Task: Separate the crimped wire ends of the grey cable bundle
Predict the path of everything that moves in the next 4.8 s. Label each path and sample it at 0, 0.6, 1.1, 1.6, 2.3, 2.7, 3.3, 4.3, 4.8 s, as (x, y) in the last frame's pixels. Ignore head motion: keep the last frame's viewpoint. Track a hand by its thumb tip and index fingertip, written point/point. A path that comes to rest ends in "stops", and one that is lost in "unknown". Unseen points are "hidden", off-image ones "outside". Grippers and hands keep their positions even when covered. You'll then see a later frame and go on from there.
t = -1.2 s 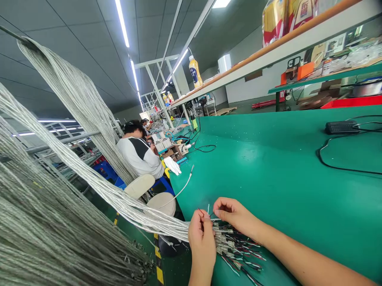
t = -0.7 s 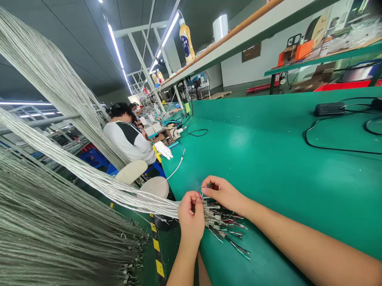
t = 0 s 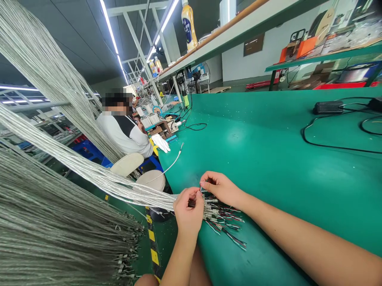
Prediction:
left hand: (198, 192)/(200, 190) (194, 191)/(195, 195) stops
right hand: (200, 182)/(202, 186) (199, 184)/(202, 189) (200, 183)/(200, 185) (199, 184)/(203, 186) (198, 185)/(199, 187) (198, 185)/(202, 189) (197, 187)/(199, 188) stops

